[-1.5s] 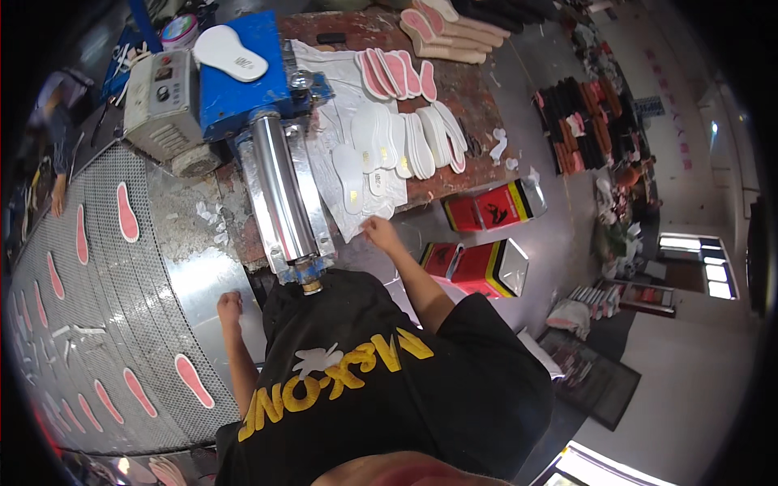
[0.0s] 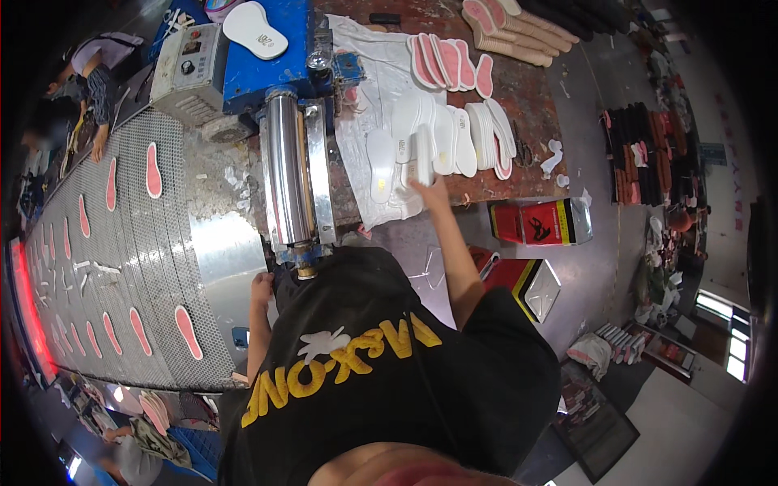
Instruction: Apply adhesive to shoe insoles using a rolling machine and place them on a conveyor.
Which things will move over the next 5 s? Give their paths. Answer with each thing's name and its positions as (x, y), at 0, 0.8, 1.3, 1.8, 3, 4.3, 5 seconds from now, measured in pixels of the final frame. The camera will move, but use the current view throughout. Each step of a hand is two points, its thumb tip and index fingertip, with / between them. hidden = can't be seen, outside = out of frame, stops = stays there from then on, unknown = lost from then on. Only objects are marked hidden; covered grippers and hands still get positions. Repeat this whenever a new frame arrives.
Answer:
pink and white insole: (382, 164) (382, 164) (363, 168) (383, 167) (201, 237) (213, 315) (224, 315)
left hand: (272, 274)/(273, 278) (279, 278)/(278, 279) (282, 274)/(279, 275) (251, 231)/(247, 213) (206, 252)/(187, 220) (210, 335)/(212, 336) (206, 322)/(205, 323)
right hand: (410, 179)/(430, 176) (386, 150)/(371, 131) (372, 188)/(397, 181) (417, 188)/(418, 154) (408, 254)/(406, 256) (429, 154)/(426, 139) (279, 41)/(303, 20)

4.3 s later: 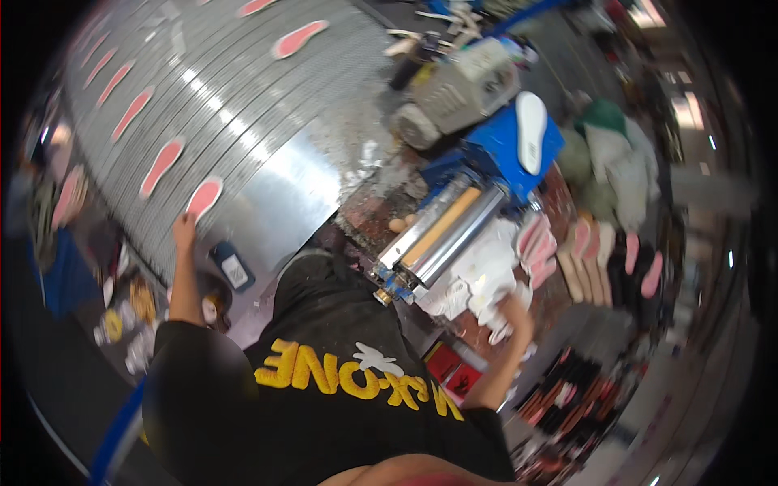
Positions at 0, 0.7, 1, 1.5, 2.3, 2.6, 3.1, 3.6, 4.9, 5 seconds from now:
pink and white insole: (203, 198) (206, 204) (212, 212) (193, 199) stops
pink and white insole: (530, 131) (530, 131) (540, 130) (493, 280) (410, 198) (338, 140) (276, 158) (320, 61) stops
left hand: (191, 213)/(189, 214) (198, 199)/(195, 197) (202, 209)/(199, 204) (346, 195)/(351, 180) (382, 185)/(427, 173) (312, 150)/(332, 147) (243, 164)/(266, 163) (257, 108)/(271, 118) (284, 263)/(284, 265) (283, 262)/(283, 264)
right hand: (492, 297)/(498, 287) (528, 154)/(545, 160) (535, 152)/(557, 157) (526, 300)/(534, 290) (457, 281)/(462, 269) (425, 305)/(421, 304) (400, 322)/(397, 320) (386, 337)/(383, 335) (476, 254)/(488, 267) (475, 253)/(488, 264)

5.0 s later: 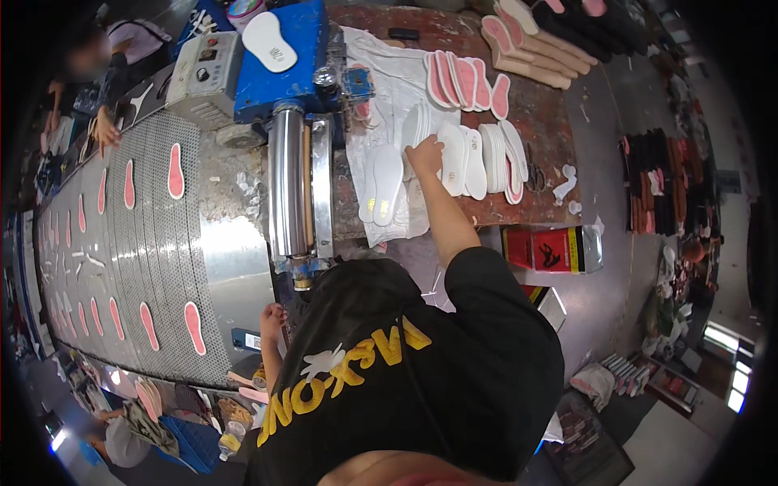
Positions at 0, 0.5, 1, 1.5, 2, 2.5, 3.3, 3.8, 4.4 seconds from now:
stack of white insoles: (418, 131) (435, 131) (429, 128) (252, 41) (272, 37) stops
pink and white insole: hidden hidden hidden hidden hidden outside (381, 186) (283, 209) (188, 238)
left hand: (279, 306)/(282, 307) (276, 299)/(279, 299) (267, 279)/(268, 279) (279, 271)/(274, 274) (286, 270)/(279, 269) (282, 269)/(275, 274) (244, 228)/(237, 204) (261, 236)/(257, 190) (190, 258)/(204, 241)
right hand: (407, 147)/(432, 142) (430, 147)/(441, 142) (435, 153)/(432, 137) (275, 34)/(274, 22) (281, 41)/(301, 14) (270, 27)/(283, 12) (422, 212)/(415, 173) (363, 215)/(362, 182) (413, 270)/(410, 268)

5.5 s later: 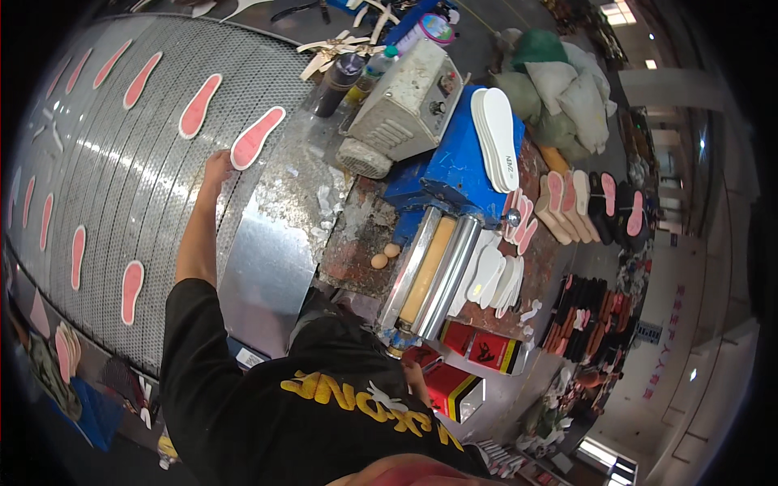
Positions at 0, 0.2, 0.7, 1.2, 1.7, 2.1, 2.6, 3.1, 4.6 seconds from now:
pink and white insole: (257, 137) (278, 121) (269, 117) stops
pink and white insole: hidden hidden (463, 275) (453, 275) (440, 284) (370, 253) (288, 273) (203, 294) (154, 308)
left hand: (228, 151)/(232, 151) (251, 136)/(253, 136) (238, 191)/(237, 175) (279, 288)/(281, 278) (395, 288)/(424, 252) (336, 259)/(360, 225) (299, 294)/(292, 256) (203, 293)/(208, 282) (277, 453)/(288, 462)
right hand: (400, 363)/(396, 363) (395, 368)/(393, 368) (423, 302)/(431, 300) (442, 301)/(459, 292) (449, 310)/(466, 285) (430, 313)/(429, 306) (398, 329)/(390, 326) (403, 320)/(395, 318) (363, 447)/(349, 446)

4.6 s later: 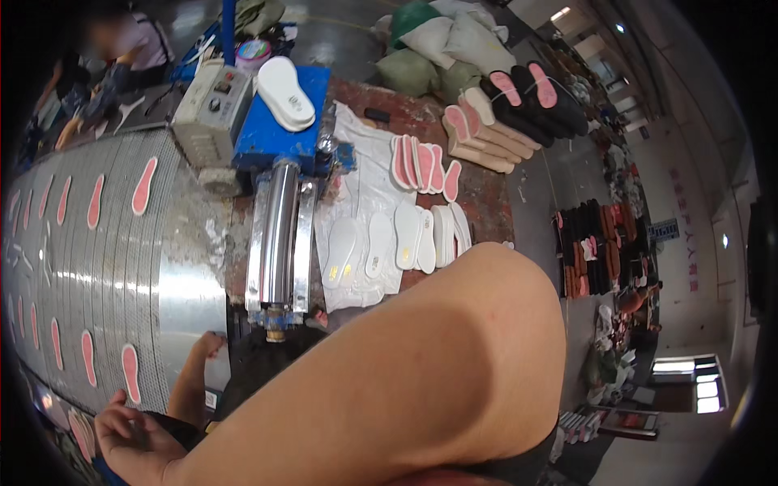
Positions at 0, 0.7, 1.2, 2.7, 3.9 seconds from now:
pink and white insole: (343, 249) (343, 249) hidden (256, 255) (129, 263)
left hand: (112, 402)/(116, 410) (127, 412)/(133, 408) (241, 342)/(237, 340) (222, 276)/(239, 237) (118, 295)/(134, 280)
right hand: (212, 429)/(195, 424) (189, 435)/(167, 425) (164, 186)/(164, 156) (337, 285)/(355, 257) (340, 341)/(339, 342)

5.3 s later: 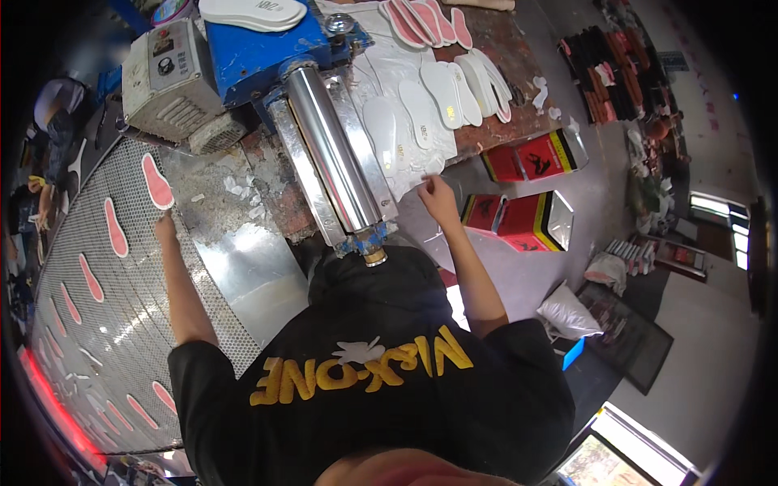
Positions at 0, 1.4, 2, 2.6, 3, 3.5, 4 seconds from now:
pink and white insole: (157, 181) (140, 200) stops
pink and white insole: (382, 131) (281, 188) (237, 261) (233, 332) (234, 379) stops
left hand: (170, 209)/(170, 215) (278, 227)/(264, 178) (254, 277)/(240, 248) (234, 331)/(233, 318) (260, 372)/(259, 365) (295, 278)/(286, 280) (299, 279)/(280, 283)
right hand: (419, 188)/(426, 178) (410, 167)/(403, 127) (410, 227)/(408, 227) (405, 226)/(402, 225) (435, 195)/(433, 195) (267, 13)/outside (386, 70)/(388, 50)

